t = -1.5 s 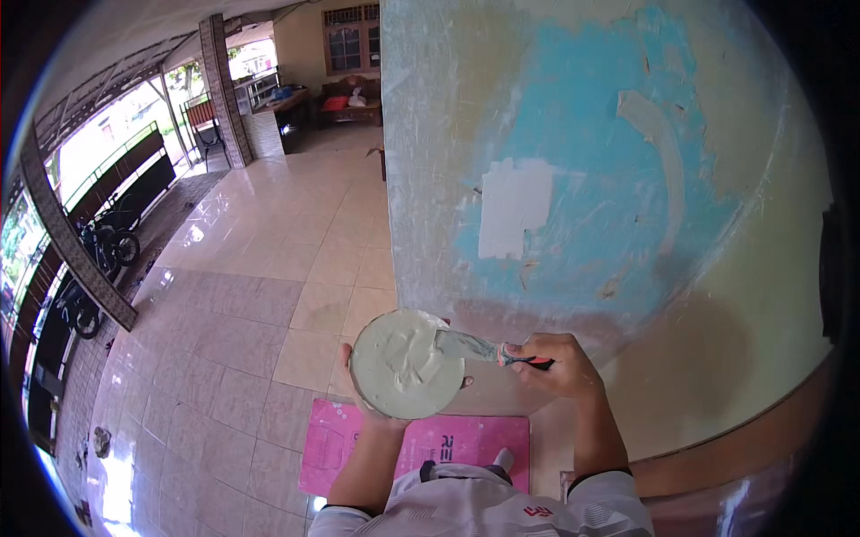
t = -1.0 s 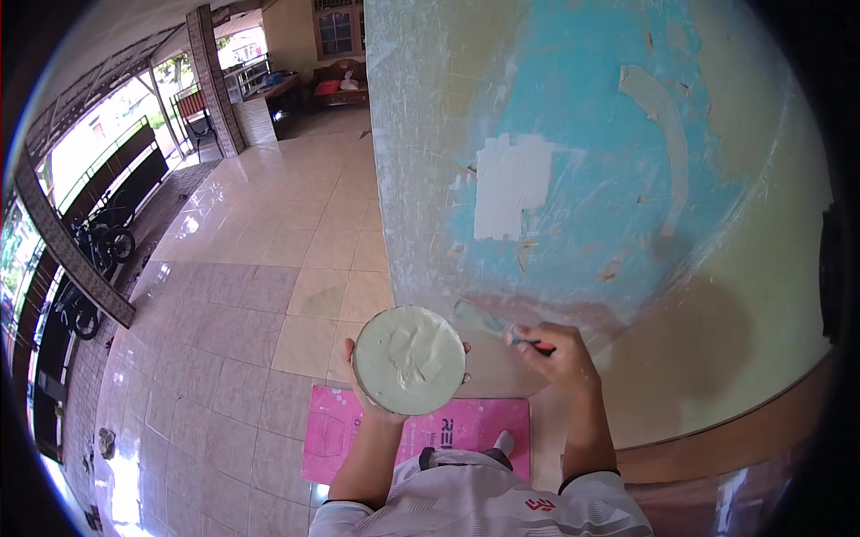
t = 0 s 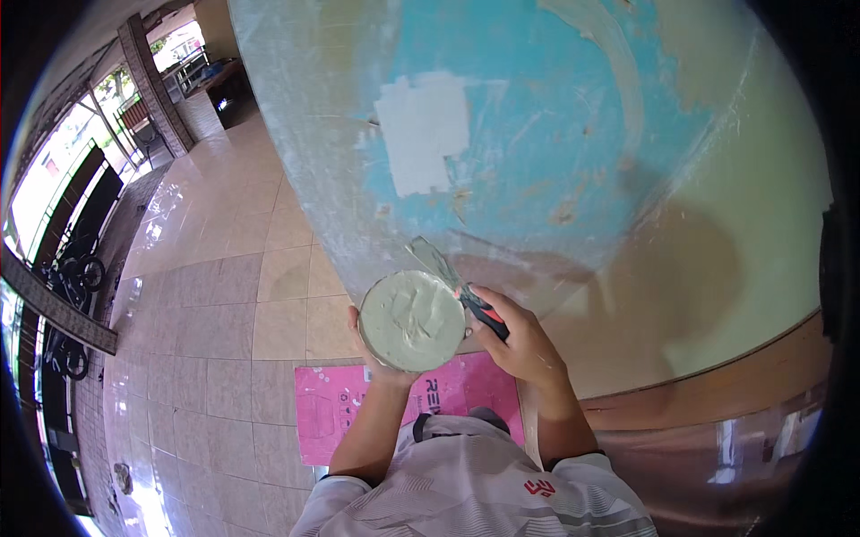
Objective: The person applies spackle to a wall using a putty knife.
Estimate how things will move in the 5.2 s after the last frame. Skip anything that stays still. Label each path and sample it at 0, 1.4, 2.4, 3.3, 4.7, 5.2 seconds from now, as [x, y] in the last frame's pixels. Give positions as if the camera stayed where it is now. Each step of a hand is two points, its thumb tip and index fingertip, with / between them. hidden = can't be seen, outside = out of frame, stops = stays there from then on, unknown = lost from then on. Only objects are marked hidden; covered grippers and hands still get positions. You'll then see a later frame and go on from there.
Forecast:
round tub of spackle: [413, 321] [463, 343] [480, 342] [472, 336] [445, 259] [363, 253]
putty knife with black and red handle: [458, 289] [517, 353] [536, 336] [532, 342] [511, 238] [388, 16]
left hand: [348, 311]/[397, 279] [406, 345]/[451, 305] [424, 339]/[466, 305] [417, 335]/[458, 301] [370, 259]/[423, 213] [285, 252]/[353, 196]
right hand: [475, 326]/[476, 287] [540, 366]/[530, 352] [562, 345]/[547, 330] [557, 347]/[545, 336] [536, 283]/[535, 239] [407, 96]/[411, 26]

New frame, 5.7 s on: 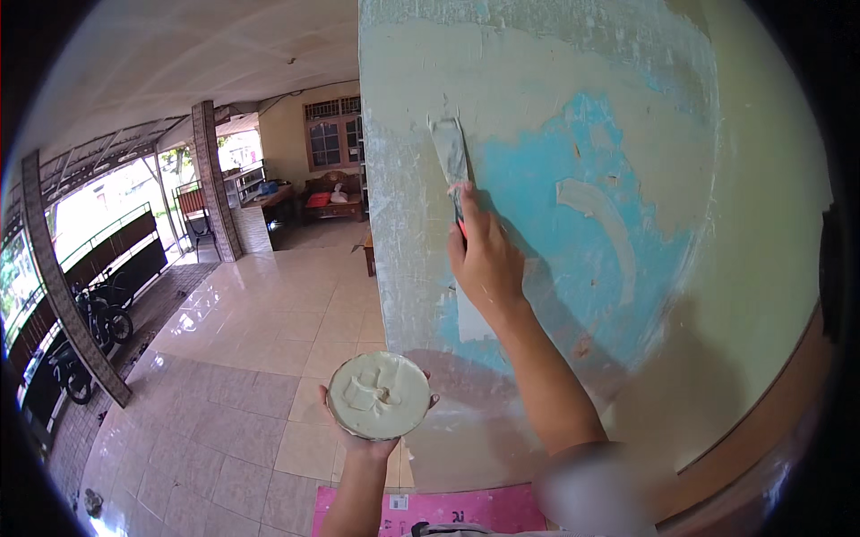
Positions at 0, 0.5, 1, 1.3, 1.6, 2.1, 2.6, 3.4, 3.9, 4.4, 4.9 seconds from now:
round tub of spackle: [379, 396] [379, 396] [376, 400] [377, 401] [371, 403] [373, 407] [375, 410] stops
putty knife with black and red handle: [456, 179] [464, 189] [471, 201] [454, 170] [466, 189] [451, 166] [465, 147] [464, 197] [461, 189] [467, 170] [477, 167]
left hand: [316, 388]/[372, 355] [318, 385]/[372, 354] [315, 392]/[371, 361] [316, 393]/[370, 362] [312, 397]/[362, 365] [314, 402]/[362, 371] [317, 404]/[364, 374] [320, 408]/[366, 378] stops
right hand: [454, 231]/[467, 185] [455, 239]/[465, 192] [461, 250]/[471, 208] [447, 222]/[457, 179] [456, 241]/[468, 199] [442, 221]/[451, 177] [452, 200]/[463, 154] [461, 249]/[466, 206] [457, 239]/[462, 194] [459, 224]/[465, 177] [468, 220]/[481, 173]

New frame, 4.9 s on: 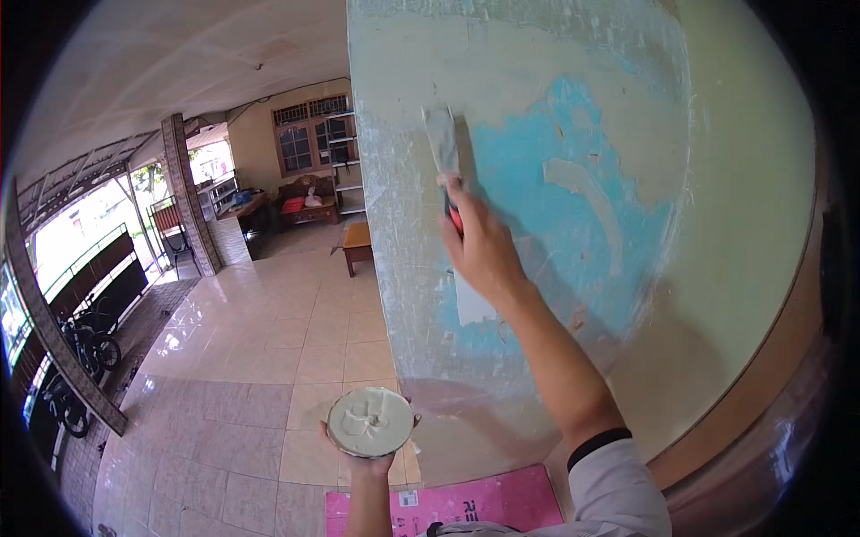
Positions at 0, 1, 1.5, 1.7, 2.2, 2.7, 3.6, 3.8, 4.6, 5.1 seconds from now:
round tub of spackle: [371, 422] [376, 422] [382, 426] [389, 426] [401, 433] [411, 433] [458, 406] [467, 406] [504, 394] [526, 380]
putty knife with black and red handle: [447, 168] [440, 146] [459, 295] [462, 376] [495, 390] [496, 406] [516, 394] [535, 394] [585, 367] [599, 355]
left hand: [317, 424]/[356, 391] [321, 425]/[363, 390] [323, 423]/[365, 392] [327, 418]/[375, 389] [340, 416]/[395, 390] [348, 413]/[406, 388] [397, 398]/[443, 367] [409, 398]/[451, 369] [450, 390]/[489, 361] [467, 379]/[507, 346]
right hand: [442, 222]/[452, 174] [439, 215]/[445, 174] [479, 334]/[475, 298] [488, 390]/[477, 367] [515, 411]/[505, 391] [522, 411]/[511, 401] [552, 405]/[530, 388] [564, 401]/[543, 390] [610, 359]/[594, 356] [621, 348]/[607, 344]

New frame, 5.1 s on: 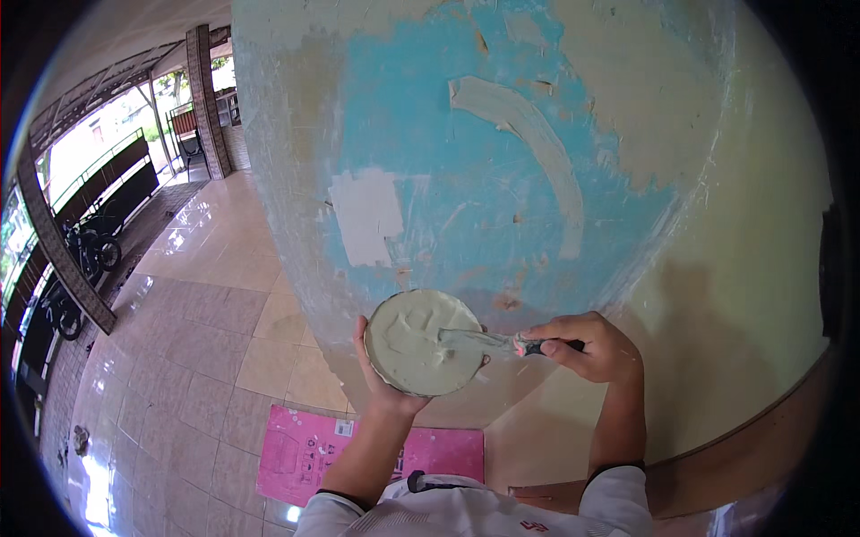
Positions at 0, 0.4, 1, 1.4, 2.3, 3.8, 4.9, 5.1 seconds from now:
round tub of spackle: [425, 342] [426, 346] [433, 348] [404, 337] [352, 315] [317, 276] [322, 283] [322, 285]
putty knife with black and red handle: [511, 345] [505, 355] [517, 336] [495, 333] [431, 316] [548, 65] [539, 57] [524, 115]
left hand: [357, 321]/[415, 297] [360, 326]/[414, 301] [366, 328]/[424, 302] [340, 337]/[384, 295] [286, 323]/[327, 277] [248, 278]/[301, 228] [254, 283]/[311, 235] [256, 284]/[313, 238]
right hand: [544, 347]/[526, 336] [541, 357]/[524, 346] [553, 334]/[535, 326] [530, 341]/[521, 324] [462, 309]/[444, 304] [535, 113]/[564, 76] [521, 106]/[554, 70] [507, 153]/[532, 116]

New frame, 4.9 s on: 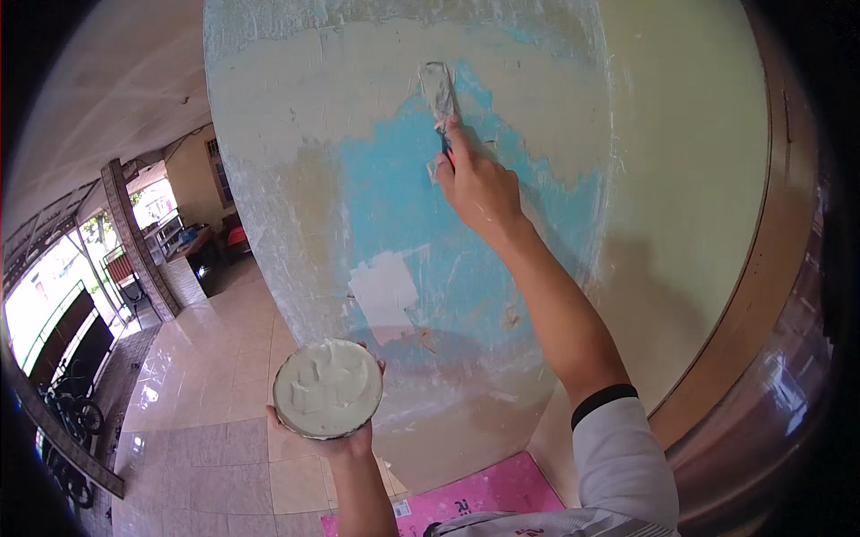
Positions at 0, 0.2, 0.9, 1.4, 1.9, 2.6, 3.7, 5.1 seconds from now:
round tub of spackle: [328, 389] [328, 392] [328, 390] [328, 392] [328, 393] [319, 396] [315, 396] [313, 405]
putty knife with black and red handle: [443, 115] [445, 173] [444, 120] [433, 121] [429, 134] [435, 192] [446, 201] [429, 181]
left hand: [265, 412]/[299, 350] [266, 412]/[301, 351] [268, 413]/[302, 353] [269, 413]/[301, 358] [268, 416]/[298, 364] [263, 419]/[291, 365] [262, 419]/[287, 367] [264, 427]/[283, 379]
right hand: [441, 166]/[459, 123] [443, 211]/[453, 171] [441, 170]/[454, 130] [430, 173]/[441, 134] [424, 188]/[436, 149] [430, 226]/[441, 187] [436, 232]/[449, 198] [420, 212]/[437, 180]

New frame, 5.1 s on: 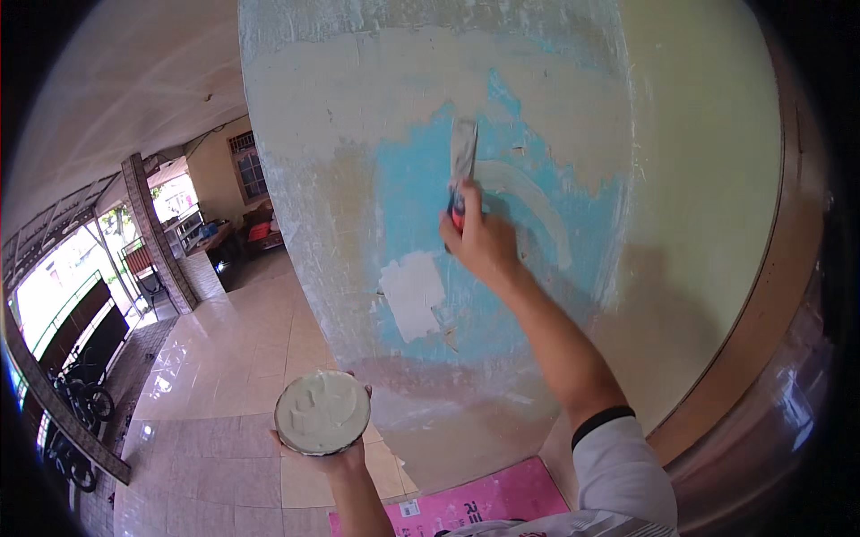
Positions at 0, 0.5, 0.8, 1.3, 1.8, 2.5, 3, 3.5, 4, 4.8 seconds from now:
round tub of spackle: [322, 413] [319, 418] [321, 413] [325, 414] [338, 415] [345, 413] [350, 417] [368, 417] [421, 412] [430, 405]
putty knife with black and red handle: [460, 180] [454, 163] [468, 151] [476, 154] [480, 175] [474, 124] [461, 120] [449, 327] [517, 353] [495, 352]
left hand: [269, 434]/[292, 384] [268, 435]/[292, 388] [268, 432]/[294, 383] [272, 434]/[297, 387] [283, 430]/[314, 382] [284, 430]/[316, 381] [293, 440]/[319, 385] [304, 439]/[336, 382] [346, 422]/[389, 372] [356, 422]/[399, 372]
right hand: [448, 214]/[468, 180] [444, 199]/[464, 164] [450, 197]/[471, 160] [460, 202]/[481, 165] [465, 219]/[483, 182] [460, 168]/[481, 134] [445, 163]/[467, 131] [482, 359]/[472, 323] [536, 368]/[526, 355] [529, 352]/[502, 338]

